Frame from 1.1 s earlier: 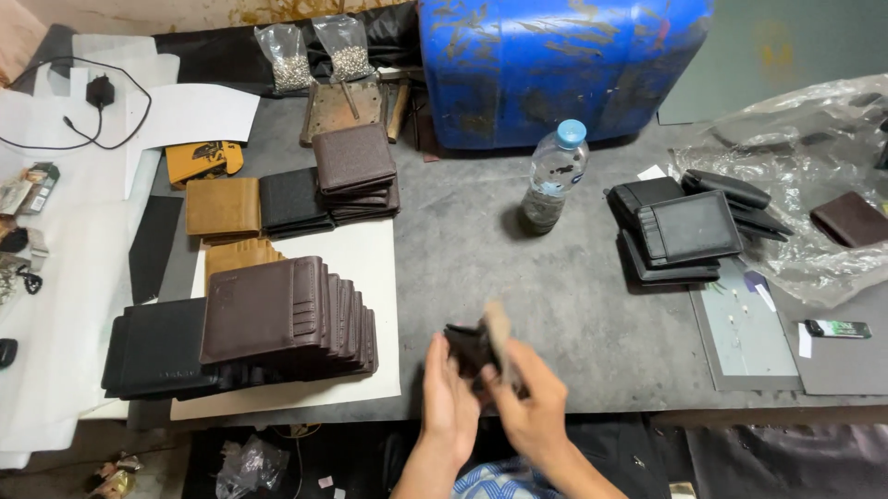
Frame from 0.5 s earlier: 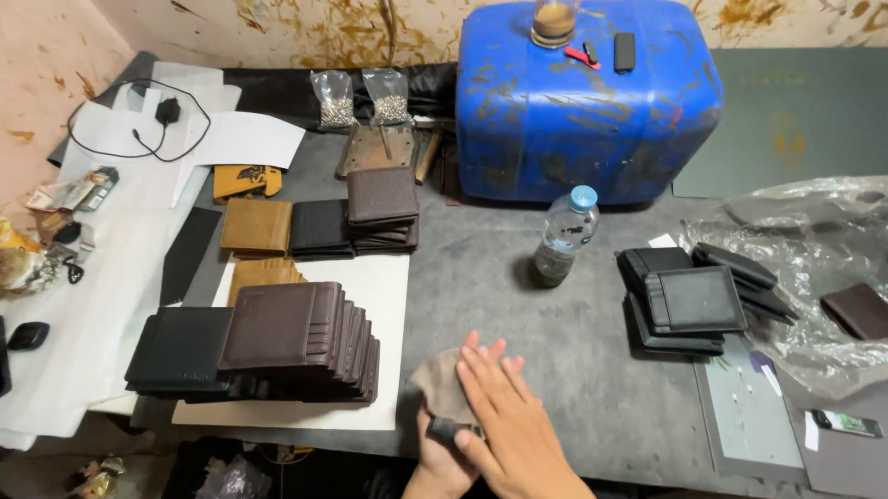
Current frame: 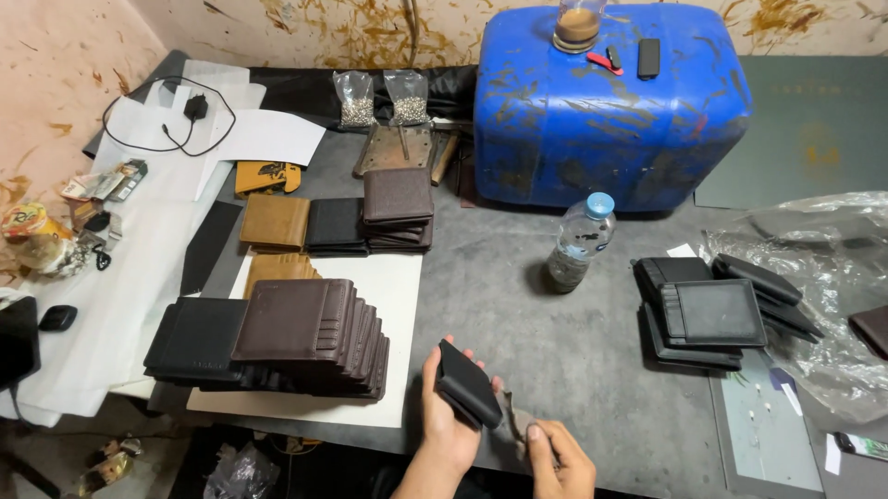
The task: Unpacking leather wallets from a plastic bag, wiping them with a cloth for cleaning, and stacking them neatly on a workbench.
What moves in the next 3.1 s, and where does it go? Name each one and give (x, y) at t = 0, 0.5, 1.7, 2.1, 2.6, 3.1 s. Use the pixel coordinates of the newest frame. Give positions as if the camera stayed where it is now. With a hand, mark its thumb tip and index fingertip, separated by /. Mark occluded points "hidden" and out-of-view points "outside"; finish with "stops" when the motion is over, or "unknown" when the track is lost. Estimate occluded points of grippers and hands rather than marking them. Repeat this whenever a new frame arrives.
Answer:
black leather wallet: (466, 384) (498, 382) (478, 385) (474, 366) (479, 386) (474, 392)
beige cleaning cloth: (516, 423) (531, 447) (583, 474) (643, 432) (504, 423) (518, 413)
black card holder insert: hidden hidden (542, 434) (601, 388) stops
left hand: (435, 350)/(451, 338) (438, 383)/(447, 338) (439, 355)/(459, 335) (425, 339)/(457, 323) (444, 360)/(461, 332) (443, 361)/(465, 337)
right hand: (529, 430)/(515, 429) (538, 404)/(515, 406) (580, 462)/(573, 456) (637, 435)/(633, 422) (513, 443)/(508, 425) (514, 434)/(520, 443)

